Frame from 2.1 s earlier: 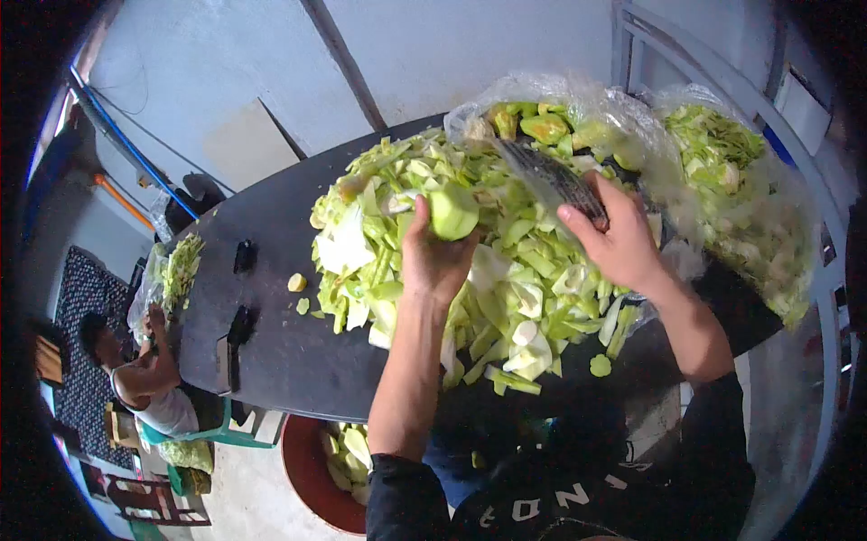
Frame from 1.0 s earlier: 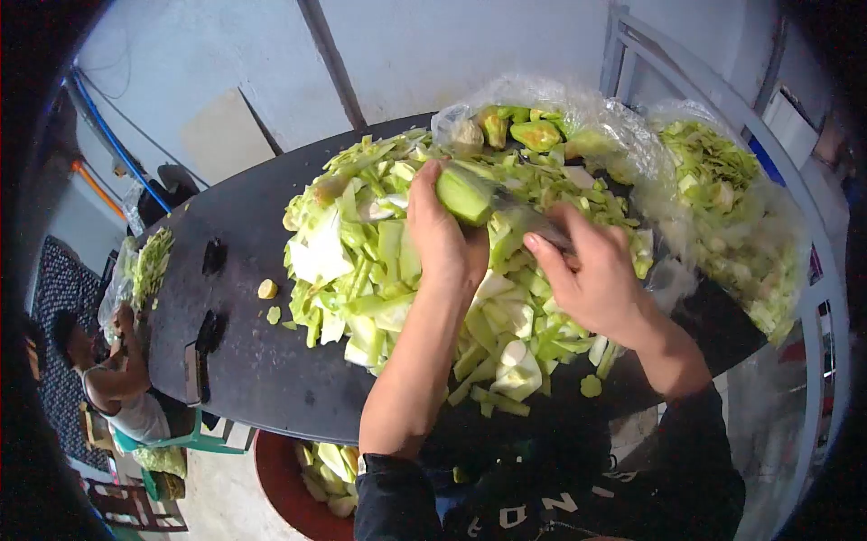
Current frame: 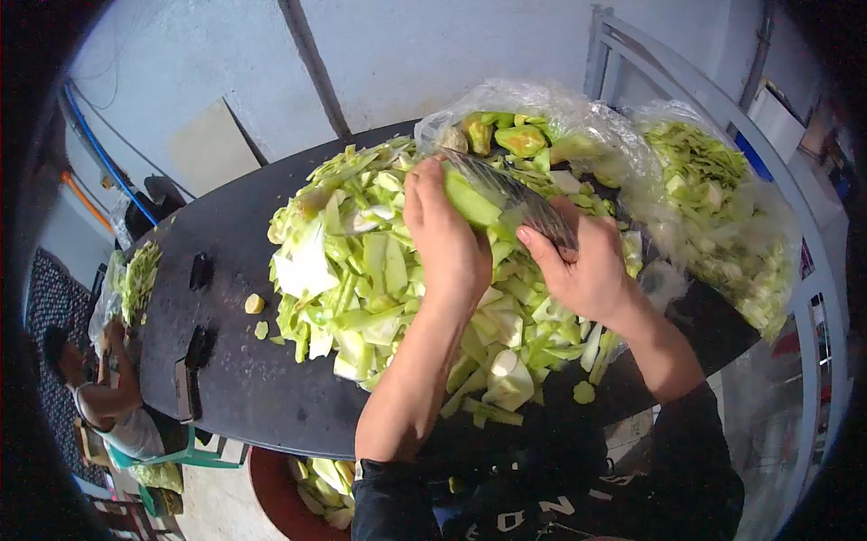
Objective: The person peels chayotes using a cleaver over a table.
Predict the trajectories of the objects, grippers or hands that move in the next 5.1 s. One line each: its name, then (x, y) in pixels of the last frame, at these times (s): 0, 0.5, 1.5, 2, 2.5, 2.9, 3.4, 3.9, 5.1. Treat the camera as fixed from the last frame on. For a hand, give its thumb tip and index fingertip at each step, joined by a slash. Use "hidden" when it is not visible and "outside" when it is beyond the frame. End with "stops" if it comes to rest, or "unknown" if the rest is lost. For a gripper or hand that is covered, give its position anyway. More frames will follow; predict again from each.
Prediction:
cleaver with dark striped blade: (518, 200) (546, 185) (530, 200) (518, 182) (500, 189) (551, 206) (558, 179) (523, 213) (532, 200)
peeled pale green chayote: (473, 196) (488, 214) (507, 236) (515, 228) (511, 230) (480, 203) (444, 182) (437, 187) (482, 209)
left hand: (425, 165)/(449, 158) (519, 205)/(509, 179) (547, 250)/(534, 199) (525, 197)/(522, 189) (487, 181)/(512, 190) (465, 191)/(464, 177) (426, 163)/(436, 161) (399, 172)/(431, 156) (444, 173)/(472, 159)
right hand: (525, 233)/(538, 225) (555, 225)/(558, 226) (527, 283)/(532, 229) (504, 269)/(515, 234) (498, 270)/(507, 245) (537, 199)/(548, 189) (570, 188)/(576, 188) (539, 212)/(542, 218) (543, 201)/(557, 231)

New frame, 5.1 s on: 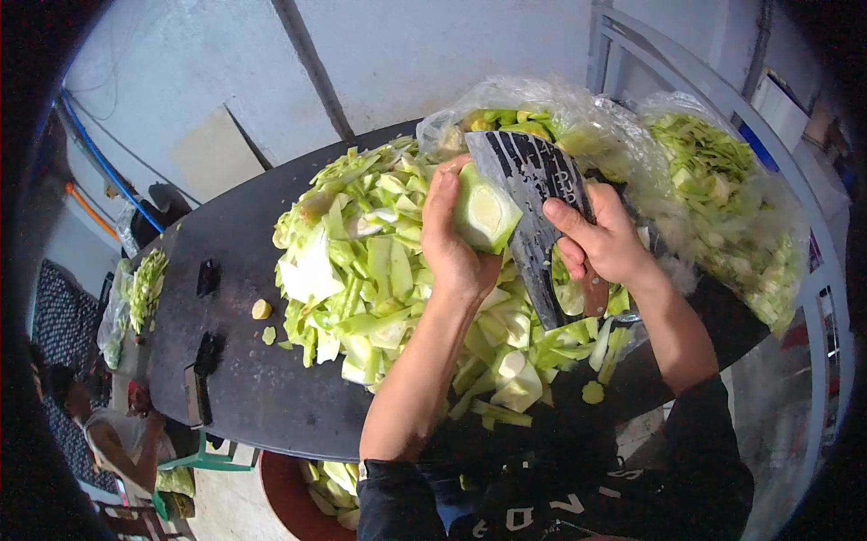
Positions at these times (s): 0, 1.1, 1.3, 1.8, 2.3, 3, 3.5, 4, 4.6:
cleaver with dark striped blade: (536, 200) (538, 193) (538, 189) (482, 240) (471, 266) (472, 228) (512, 189) (553, 157) (691, 113)
peeled pale green chayote: (485, 211) (490, 216) (486, 215) (429, 187) (417, 193) (475, 195) (479, 206) (420, 241) hidden
left hand: (445, 175)/(473, 159) (444, 171)/(474, 150) (444, 170)/(477, 151) (365, 181)/(404, 144) (350, 193)/(383, 149) (436, 181)/(458, 155) (439, 165)/(471, 150) (382, 211)/(424, 200) (304, 483)/(292, 479)
right hand: (547, 201)/(562, 231) (554, 200)/(573, 226) (554, 200)/(572, 224) (541, 277)/(542, 266) (520, 298)/(519, 285) (524, 274)/(522, 252) (541, 221)/(548, 212) (567, 183)/(576, 181) (685, 123)/(690, 133)

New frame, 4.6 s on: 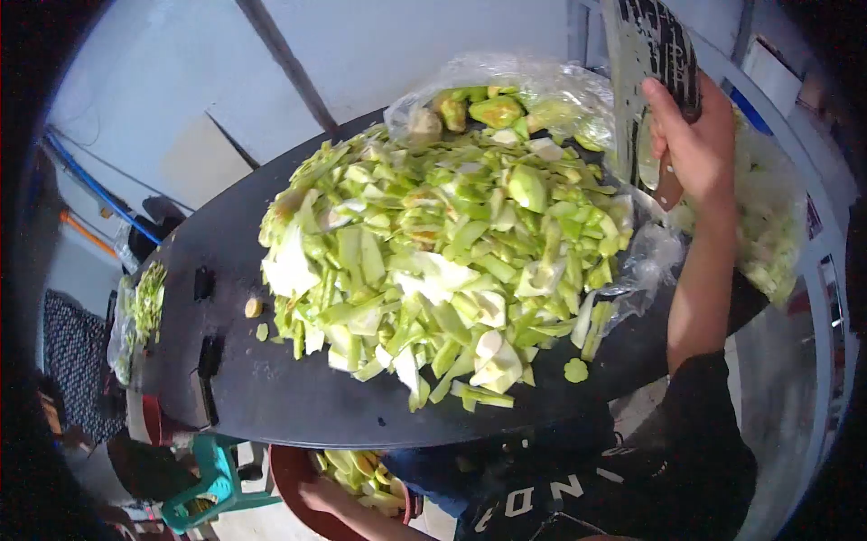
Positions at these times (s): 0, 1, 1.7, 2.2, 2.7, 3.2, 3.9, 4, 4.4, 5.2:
cleaver with dark striped blade: (650, 68) (622, 79) (465, 200) (459, 211) (436, 248) (427, 259) (434, 236) (434, 235) (401, 327) (398, 317)
peeled chayote half: (527, 188) (475, 161) (378, 231) (334, 242) (355, 255) (357, 272) (413, 282) (411, 280) (351, 272) (366, 273)
left hand: (309, 473)/(299, 470) (478, 156)/(488, 130) (338, 214)/(370, 189) (296, 243)/(333, 215) (313, 247)/(342, 227) (302, 267)/(334, 235) (360, 263)/(403, 233) (361, 264)/(403, 234) (296, 286)/(324, 248) (315, 304)/(338, 260)
right hand: (643, 79)/(652, 90) (629, 111)/(630, 102) (479, 224)/(485, 220) (475, 233)/(487, 233) (454, 261)/(468, 263) (443, 272)/(467, 282) (446, 252)/(472, 265) (449, 250)/(476, 262) (455, 338)/(449, 328) (451, 334)/(446, 322)

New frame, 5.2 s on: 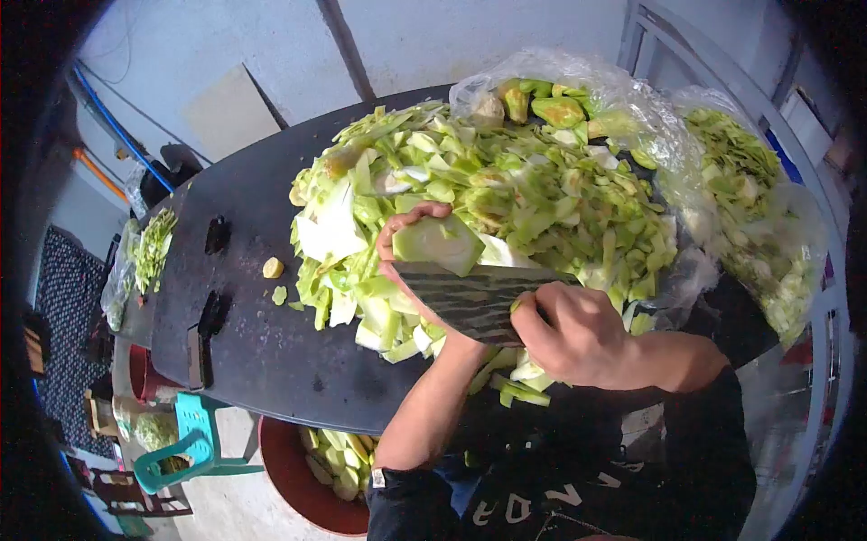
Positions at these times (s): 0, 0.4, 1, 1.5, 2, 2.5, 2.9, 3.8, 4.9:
cleaver with dark striped blade: (474, 298) (466, 291) (510, 229) (486, 246) (546, 182) (692, 115) (771, 136) (781, 156) (550, 252)
peeled chayote half: (438, 245) (464, 248) (487, 230) (475, 239) (463, 231) (263, 417) hidden hidden hidden
green chayote with brown patch: (558, 111) (558, 111) (558, 111) (558, 111) (558, 111) (558, 111) (558, 111) (558, 111) (479, 197)
left hand: (376, 270)/(411, 225) (456, 252)/(445, 215) (484, 250)/(461, 186) (502, 253)/(477, 193) (462, 239)/(462, 186) (255, 415)/(243, 387) (272, 453)/(266, 448) (547, 108)/(540, 89) (507, 217)/(478, 181)
right hand: (528, 323)/(528, 309) (526, 323)/(524, 304) (543, 269)/(549, 254) (534, 276)/(537, 263) (566, 213)/(577, 204) (690, 145)/(695, 160) (767, 143)/(772, 170) (785, 186)/(790, 164) (593, 266)/(589, 252)

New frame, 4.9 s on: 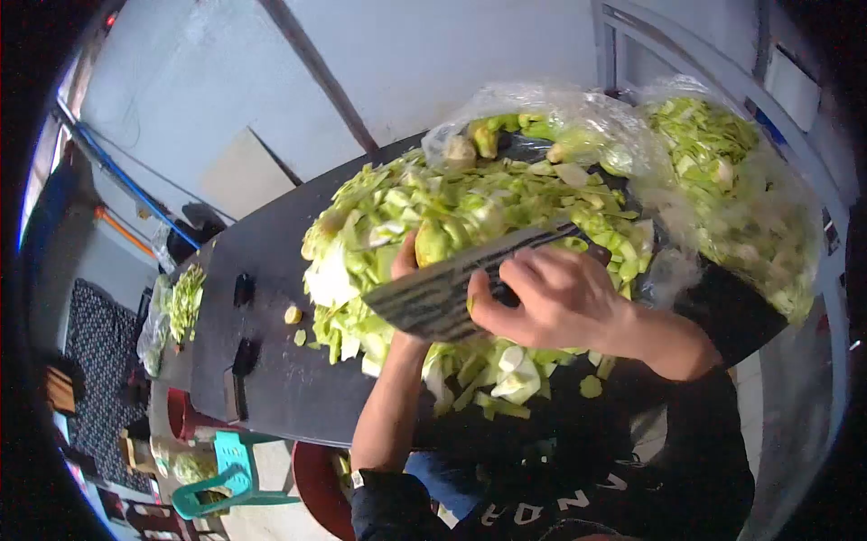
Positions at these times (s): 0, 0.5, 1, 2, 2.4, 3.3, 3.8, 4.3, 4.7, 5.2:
cleaver with dark striped blade: (461, 287) (474, 192) (432, 282) (468, 195) (413, 342) (426, 303) (446, 249) (440, 252) (441, 247) (458, 228)
green chayote with brown patch: (433, 243) (403, 281) (378, 277) (379, 281) (413, 292) (408, 258) (404, 279) (409, 284) (416, 286) (417, 285)
left hand: (454, 257)/(435, 229) (429, 300)/(414, 264) (408, 288)/(373, 257) (343, 276)/(389, 253) (431, 303)/(406, 275) (368, 252)/(413, 234) (366, 270)/(402, 247) (365, 272)/(407, 250) (372, 271)/(414, 251) (377, 273)/(418, 247)
right hand: (505, 293)/(494, 282) (514, 220)/(502, 211) (479, 282)/(464, 278) (526, 215)/(513, 209) (465, 321)/(455, 319) (473, 289)/(464, 287) (486, 259)/(480, 252) (484, 264)/(475, 255) (485, 262)/(475, 256) (502, 246)/(488, 233)

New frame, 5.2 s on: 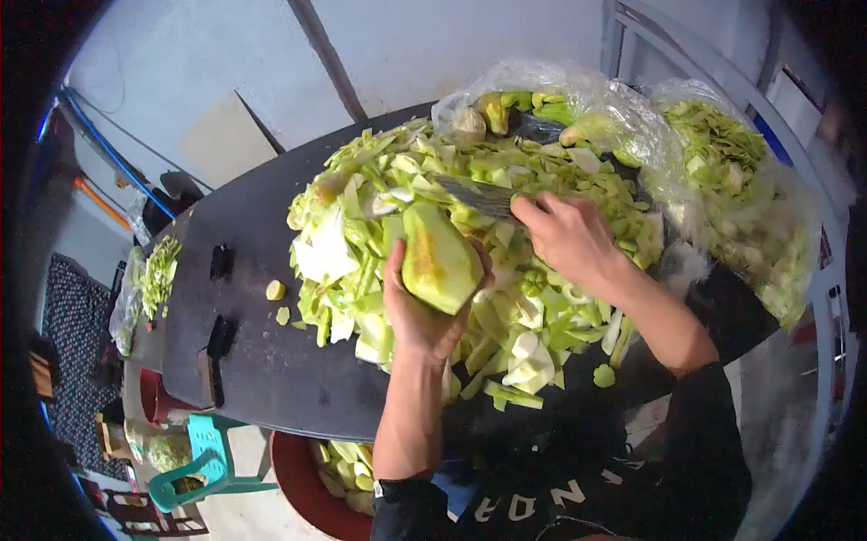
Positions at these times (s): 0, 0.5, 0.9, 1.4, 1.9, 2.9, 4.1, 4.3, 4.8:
cleaver with dark striped blade: (485, 199) (445, 318) (445, 312) (465, 205) (446, 316) (457, 209) (458, 225) (448, 294) (458, 224)
green chayote with brown patch: (440, 260) (424, 256) (423, 253) (434, 264) (425, 252) (436, 264) (435, 274) (426, 252) (435, 272)
left hand: (394, 243)/(443, 216) (383, 257)/(424, 227) (379, 256)/(421, 223) (391, 253)/(433, 224) (381, 252)/(422, 229) (388, 253)/(426, 222) stops
right hand: (532, 223)/(518, 207) (493, 301)/(483, 300) (501, 294)/(491, 288) (521, 235)/(504, 222) (494, 304)/(484, 309) (516, 235)/(503, 223) (513, 235)/(509, 223) (501, 281)/(495, 273) (508, 252)/(501, 242)

